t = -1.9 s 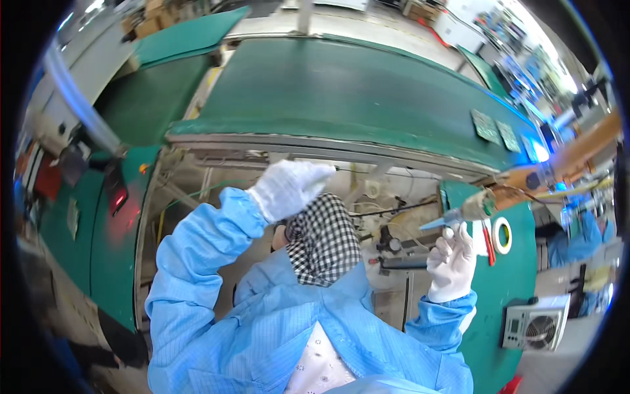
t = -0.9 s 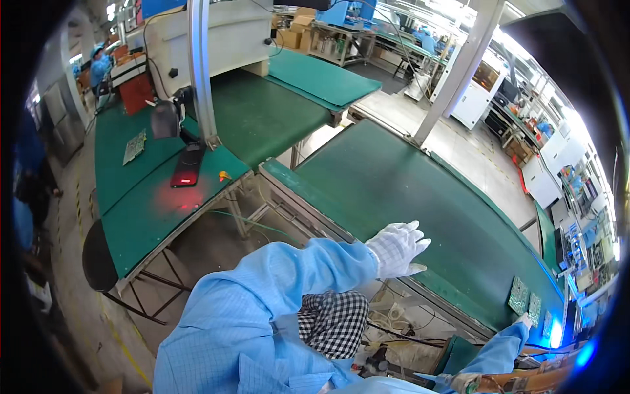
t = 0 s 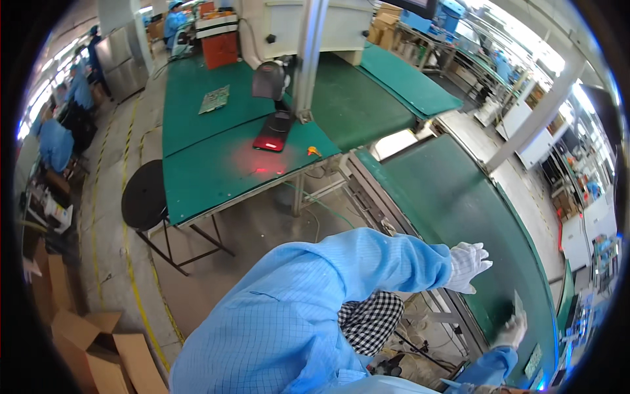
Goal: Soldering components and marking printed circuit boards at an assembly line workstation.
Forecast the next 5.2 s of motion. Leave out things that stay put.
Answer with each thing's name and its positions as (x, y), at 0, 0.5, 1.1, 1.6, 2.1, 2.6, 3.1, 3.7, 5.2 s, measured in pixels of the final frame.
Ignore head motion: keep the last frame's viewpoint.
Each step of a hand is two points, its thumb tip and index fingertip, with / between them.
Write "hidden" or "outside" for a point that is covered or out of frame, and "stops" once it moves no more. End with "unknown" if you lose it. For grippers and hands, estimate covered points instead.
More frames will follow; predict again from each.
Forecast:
cream and green circuit board: (518, 306) (490, 288) (290, 169) (259, 141) (260, 138) (262, 136) (262, 131) (261, 130) (402, 328)
glue dispenser with blue nozzle: (489, 391) (489, 391) (489, 391) (489, 391) (489, 391) (489, 391) (489, 391) (489, 391) (488, 367)
left hand: (472, 291)/(487, 262) (481, 273)/(491, 267) (272, 163)/(286, 153) (239, 135)/(247, 131) (240, 130)/(250, 128) (242, 126)/(253, 125) (242, 122)/(252, 121) (240, 114)/(245, 116) (392, 327)/(410, 313)
right hand: (520, 316)/(521, 311) (508, 308)/(505, 306) (496, 324)/(502, 318) (496, 327)/(503, 320) unknown

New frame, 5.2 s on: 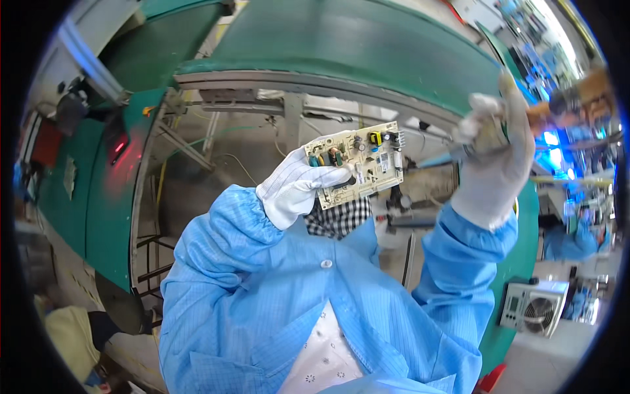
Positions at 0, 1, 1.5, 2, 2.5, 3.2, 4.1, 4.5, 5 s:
cream and green circuit board: (354, 164) (385, 195) (375, 190) (374, 196) (368, 192) (369, 187) (365, 184) (345, 171) (285, 143)
glue dispenser with blue nozzle: (489, 134) (484, 141) (489, 130) (484, 131) (488, 135) (493, 137) (496, 143) (509, 142) (542, 169)
left hand: (347, 172)/(355, 145) (384, 207)/(384, 175) (366, 210)/(371, 180) (367, 210)/(372, 180) (348, 222)/(358, 180) (346, 192)/(355, 172) (326, 176)/(339, 166) (327, 182)/(340, 163) (276, 154)/(295, 138)
right hand: (509, 118)/(498, 76) (517, 123)/(480, 77) (523, 110)/(513, 85) (535, 112)/(507, 87) (538, 112)/(506, 89) (539, 109)/(502, 89) (541, 132)/(498, 97) (559, 144)/(514, 96) (508, 110)/(497, 102)

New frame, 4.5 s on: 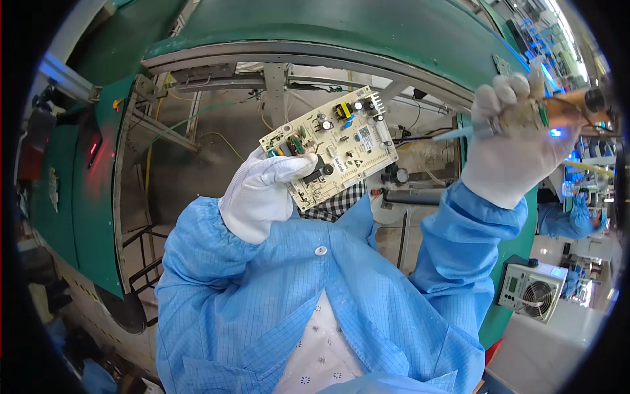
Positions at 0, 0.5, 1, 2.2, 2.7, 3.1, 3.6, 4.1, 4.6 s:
cream and green circuit board: (329, 148) (260, 120) (201, 88) (91, 65) stops
cream and green circuit board: (502, 66) (502, 66) (502, 66) (502, 66) hidden hidden hidden (424, 38) (424, 37)
glue dispenser with blue nozzle: (522, 117) (557, 162) stops
left hand: (308, 162)/(323, 138) (248, 134)/(269, 112) (215, 89)/(238, 67) (247, 6)/outside (257, 15)/(239, 0) (251, 17)/(235, 7) (254, 11)/(241, 6) (410, 42)/outside (403, 43)/(403, 32)
right hand: (578, 128)/(532, 66) (511, 79)/(497, 69) (456, 81)/(464, 74) (491, 79)/(501, 60) unknown

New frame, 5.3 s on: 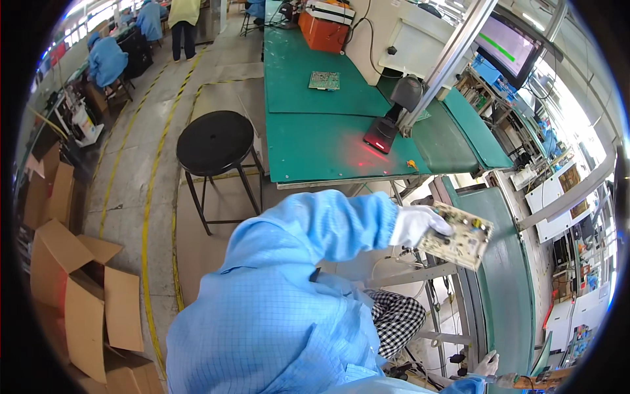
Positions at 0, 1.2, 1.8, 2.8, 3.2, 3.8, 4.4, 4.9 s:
cream and green circuit board: (456, 235) (367, 138) (376, 130) (395, 145) (431, 255) (418, 328) (409, 330) (407, 323)
glue dispenser with blue nozzle: (522, 382) (522, 382) (522, 382) (522, 382) (522, 382) (511, 331) (501, 318) (505, 324)
left hand: (449, 232)/(455, 234) (354, 128)/(359, 131) (361, 116)/(366, 118) (385, 127)/(399, 132) (436, 247)/(443, 252) (437, 325)/(443, 322) (443, 312)/(447, 313) (441, 307)/(444, 310)
right hand: (492, 351)/(496, 354) (490, 356)/(494, 360) (490, 356)/(494, 359) (509, 362)/(511, 364) outside/(536, 371) (535, 328)/(538, 309) (532, 312)/(526, 298) (530, 319)/(525, 307)

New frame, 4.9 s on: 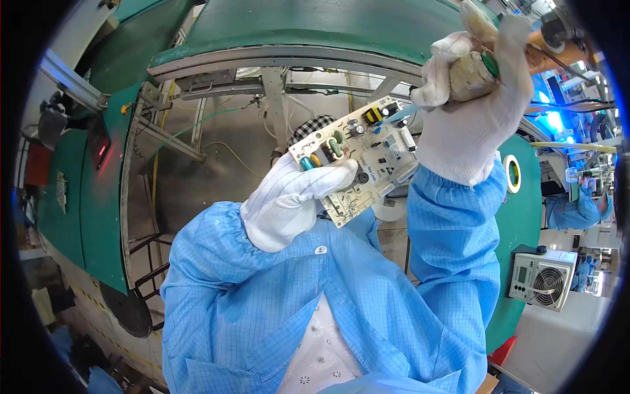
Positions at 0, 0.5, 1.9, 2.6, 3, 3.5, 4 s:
cream and green circuit board: (354, 161) (355, 165) (340, 147) (340, 144) (328, 146) (297, 122) (283, 124)
glue dispenser with blue nozzle: (472, 76) (472, 74) (484, 81) (483, 83) (486, 77) (510, 100) (515, 118)
left hand: (347, 172)/(358, 149) (338, 176)/(349, 154) (302, 135)/(325, 124) (301, 127)/(327, 121) (302, 144)/(321, 135) (292, 150)/(301, 129) (291, 153)/(301, 143)
right hand: (517, 44)/(469, 20) (494, 58)/(502, 26) (518, 59)/(508, 32) (513, 65)/(515, 38) (546, 82)/(491, 20) (556, 110)/(502, 58) (521, 96)/(497, 74)

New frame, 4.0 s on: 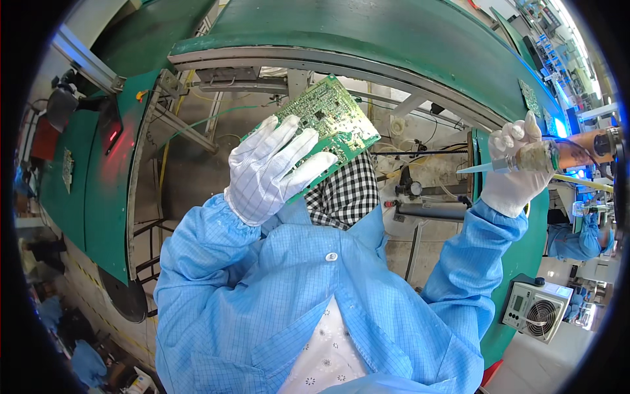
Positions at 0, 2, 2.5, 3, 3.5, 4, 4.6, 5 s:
cream and green circuit board: (311, 138) (140, 38) (129, 24) (121, 49) stops
cream and green circuit board: (530, 98) (530, 98) (530, 98) (530, 98) (530, 98) (530, 98) (519, 67) outside
left hand: (314, 167)/(326, 159) (140, 34)/(134, 31) (144, 25)/(124, 29) (341, 23)/(332, 1) (346, 32)/(330, 14) (343, 30)/(327, 17) (343, 29)/(327, 15) (391, 49)/(377, 13)
right hand: (545, 137)/(526, 111) (468, 93)/(473, 90) (470, 93)/(473, 93) (489, 79)/(494, 80) (513, 98)/(526, 103) (522, 108)/(533, 109) (512, 89)/(513, 83) (486, 46)/(479, 46)

